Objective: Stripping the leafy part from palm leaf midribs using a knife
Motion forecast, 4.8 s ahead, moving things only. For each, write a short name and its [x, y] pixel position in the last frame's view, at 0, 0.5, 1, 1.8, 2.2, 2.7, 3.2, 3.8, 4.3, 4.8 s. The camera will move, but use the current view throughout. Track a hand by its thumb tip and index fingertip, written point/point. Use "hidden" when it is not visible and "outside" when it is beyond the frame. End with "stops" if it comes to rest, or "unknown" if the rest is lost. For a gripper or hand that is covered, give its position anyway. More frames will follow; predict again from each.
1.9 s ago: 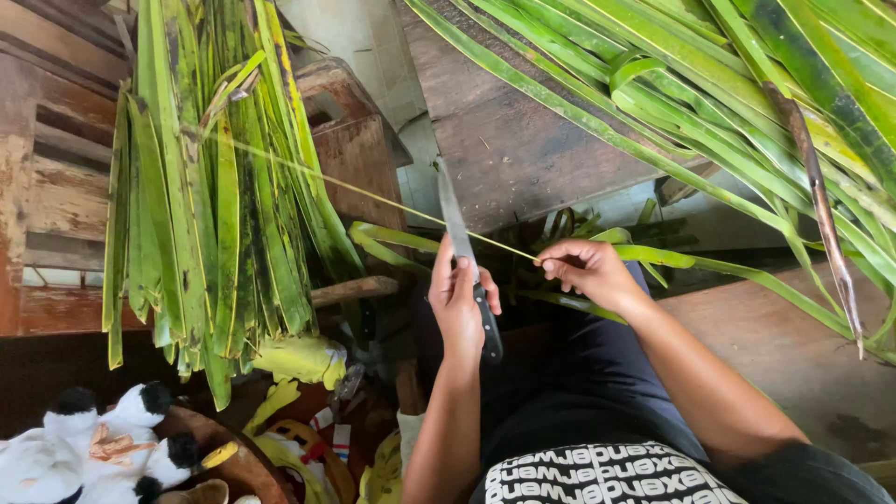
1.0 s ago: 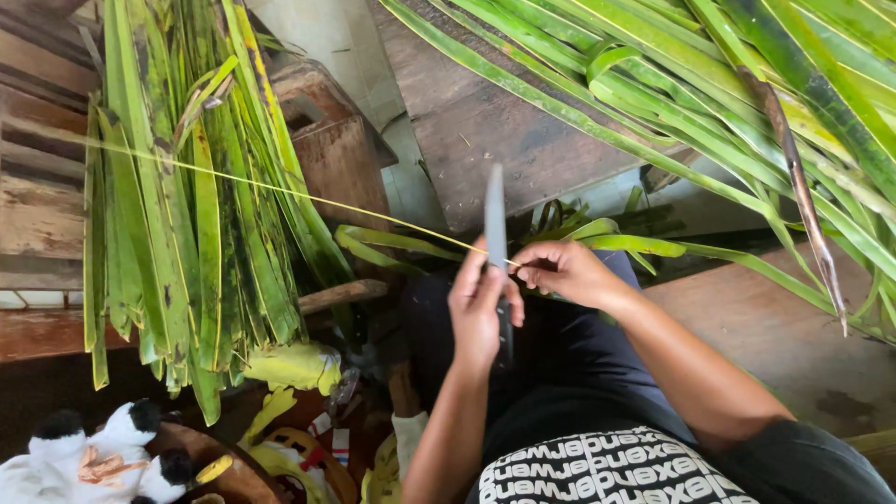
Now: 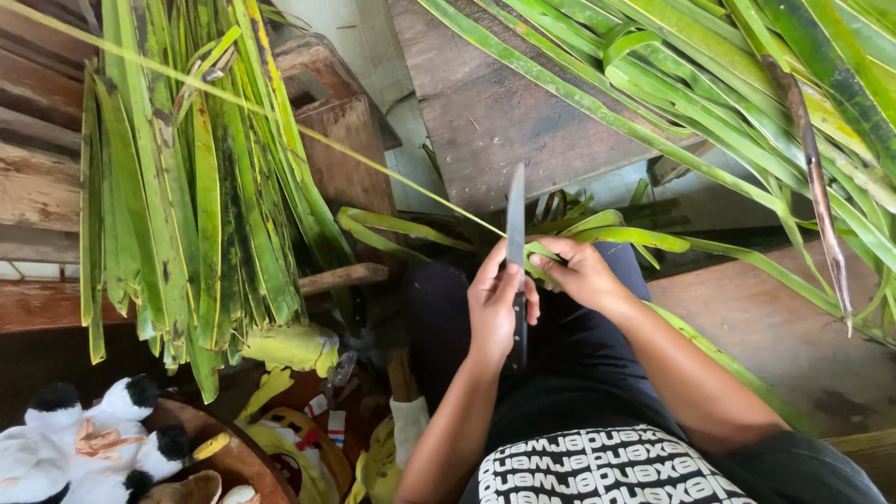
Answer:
black-handled knife: [515, 263] [496, 280] [500, 285] [490, 274] [486, 272] [486, 272] [480, 269] [474, 269] [455, 266] [435, 259]
thin palm leaf midrib: [301, 129] [330, 130] [290, 159] [322, 134] [323, 145] [320, 153] [313, 156] [374, 169] [335, 155] [296, 164]
left hand: [517, 266]/[512, 238] [496, 286]/[478, 245] [497, 299]/[486, 258] [484, 284]/[483, 251] [476, 287]/[479, 254] [480, 285]/[479, 254] [475, 284]/[468, 254] [472, 273]/[456, 241] [450, 260]/[438, 234] [429, 250]/[411, 228]
right hand: [532, 258]/[521, 242] [520, 251]/[516, 248] [501, 265]/[495, 264] [496, 254]/[495, 257] [494, 253]/[500, 268] [489, 257]/[499, 271] [492, 262]/[482, 258] [488, 262]/[481, 263] [487, 270]/[485, 279] [502, 253]/[499, 265]

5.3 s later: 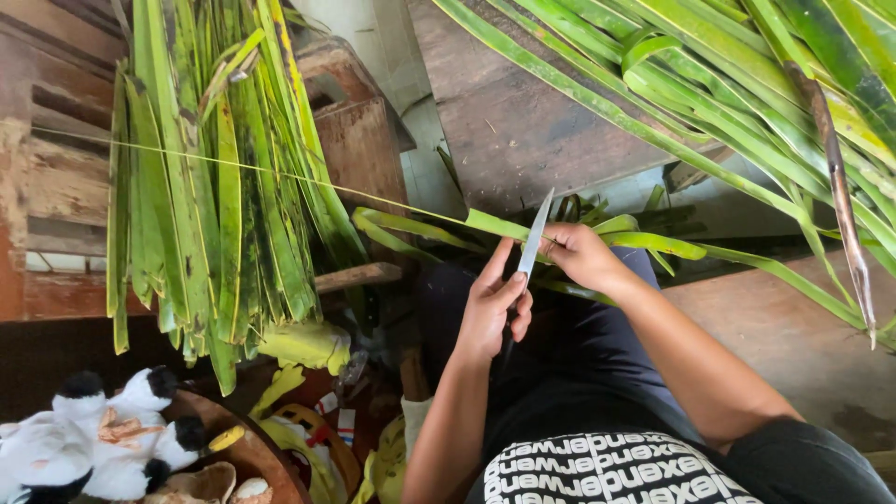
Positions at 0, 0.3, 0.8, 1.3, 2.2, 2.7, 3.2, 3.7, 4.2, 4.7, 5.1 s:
black-handled knife: [524, 273] [525, 279] [526, 280] [526, 278] [531, 272] [519, 277] [516, 279] [505, 271] [506, 269] [523, 269] [520, 264]
thin palm leaf midrib: [315, 182] [325, 195] [313, 193] [324, 182] [389, 165] [363, 132] [328, 205] [337, 170] [355, 170] [370, 153] [397, 170]
left hand: [522, 277]/[508, 237] [524, 279]/[511, 241] [526, 273]/[520, 242] [525, 267]/[523, 242] [530, 266]/[520, 240] [515, 272]/[503, 246] [516, 278]/[503, 247] [504, 266]/[495, 240] [504, 264]/[496, 239] [523, 268]/[518, 243] [518, 261]/[514, 238]
right hand: [531, 238]/[538, 253] [534, 242]/[540, 252] [544, 249]/[546, 248] [547, 250]/[544, 245] [545, 250]/[543, 244] [527, 264]/[521, 247] [521, 254]/[519, 255] [525, 257]/[519, 257] [525, 265]/[515, 259] [534, 269]/[530, 261] [534, 265]/[529, 264]

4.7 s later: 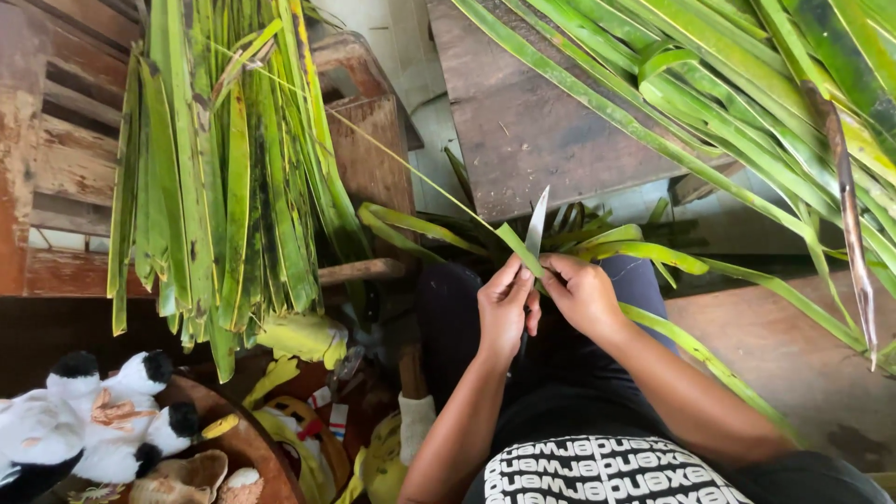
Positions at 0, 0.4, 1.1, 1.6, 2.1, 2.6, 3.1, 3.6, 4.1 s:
black-handled knife: [529, 273] [527, 268] [518, 261] [517, 270] [507, 263] [544, 279] [540, 272] [520, 265] [518, 264]
thin palm leaf midrib: [385, 148] [411, 167] [386, 152] [393, 153] [435, 184] [351, 146] [375, 134] [374, 145] [372, 148]
left hand: [530, 272]/[526, 247] [525, 265]/[523, 241] [518, 249]/[515, 232] [518, 264]/[511, 239] [503, 267]/[498, 236] [545, 277]/[544, 245] [539, 272]/[535, 243] [520, 262]/[514, 235] [520, 259]/[518, 233]
right hand: [541, 273]/[537, 265] [541, 269]/[536, 268] [548, 271]/[549, 274] [558, 265]/[555, 254] [563, 248]/[550, 241] [557, 251]/[556, 267] [553, 258]/[551, 279] [552, 262]/[548, 282] [551, 267]/[542, 278]

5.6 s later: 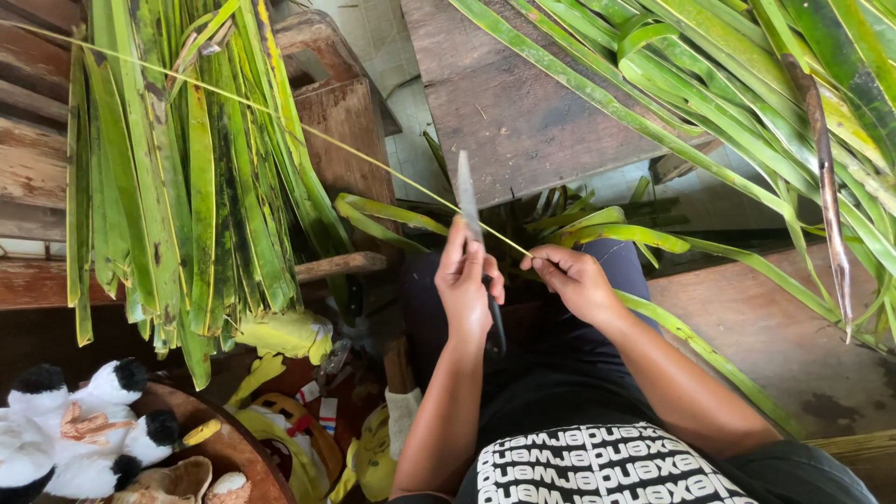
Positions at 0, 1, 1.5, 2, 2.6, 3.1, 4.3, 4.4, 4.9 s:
black-handled knife: [477, 252] [486, 254] [495, 262] [517, 274] [520, 271] [486, 261] [492, 266] [488, 264] [505, 269]
thin palm leaf midrib: [315, 132] [368, 152] [397, 150] [355, 146] [330, 163] [338, 171] [346, 189] [366, 195] [365, 194]
left hand: [476, 245]/[458, 218] [485, 252]/[475, 222] [497, 259]/[484, 229] [518, 271]/[508, 236] [522, 267]/[509, 236] [486, 255]/[474, 231] [489, 262]/[475, 234] [487, 259]/[474, 231] [505, 265]/[494, 235]

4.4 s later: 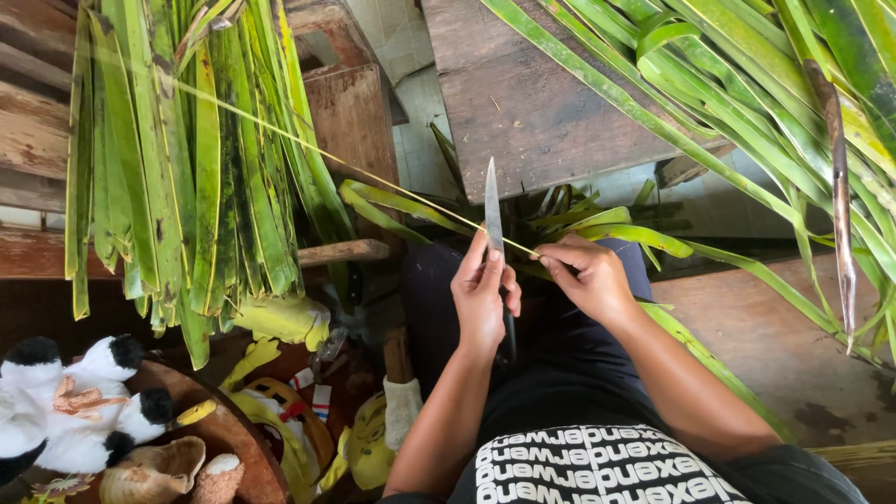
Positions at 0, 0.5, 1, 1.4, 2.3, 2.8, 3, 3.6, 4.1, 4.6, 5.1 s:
black-handled knife: [497, 258] [513, 264] [495, 255] [526, 266] [513, 267] [520, 272] [500, 258] [506, 259] [523, 268] [496, 257] [499, 258]
thin palm leaf midrib: [378, 181] [377, 180] [385, 184] [385, 187] [395, 196] [401, 197] [437, 206] [424, 201] [475, 216] [439, 215] [446, 216]
left hand: [496, 252]/[484, 223] [514, 259]/[504, 228] [496, 251]/[482, 223] [528, 263]/[519, 232] [514, 258]/[502, 221] [522, 260]/[514, 224] [500, 250]/[489, 217] [506, 251]/[495, 221] [524, 258]/[514, 224] [495, 247]/[480, 216] [497, 246]/[488, 219]

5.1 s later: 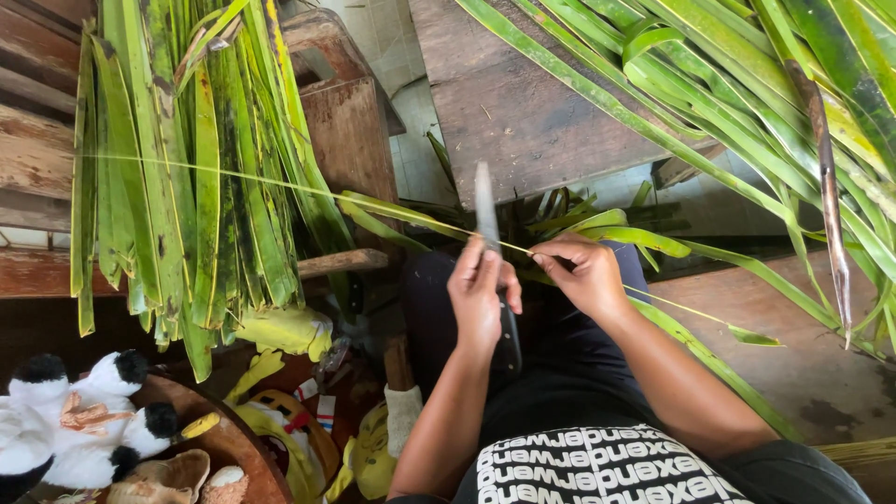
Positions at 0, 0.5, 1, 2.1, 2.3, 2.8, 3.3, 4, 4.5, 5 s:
black-handled knife: [494, 263] [472, 262] [514, 270] [501, 265] [483, 263] [508, 270] [512, 271] [518, 272] [508, 268] [492, 262]
thin palm leaf midrib: [441, 224] [487, 245] [451, 221] [478, 231] [489, 233] [459, 220] [494, 233] [474, 225] [482, 230] [464, 223]
left hand: [492, 252]/[482, 226] [466, 247]/[457, 223] [513, 261]/[499, 227] [500, 256]/[492, 228] [481, 249]/[469, 220] [507, 257]/[492, 221] [511, 256]/[499, 220] [521, 259]/[510, 224] [507, 257]/[502, 228] [492, 250]/[482, 218]

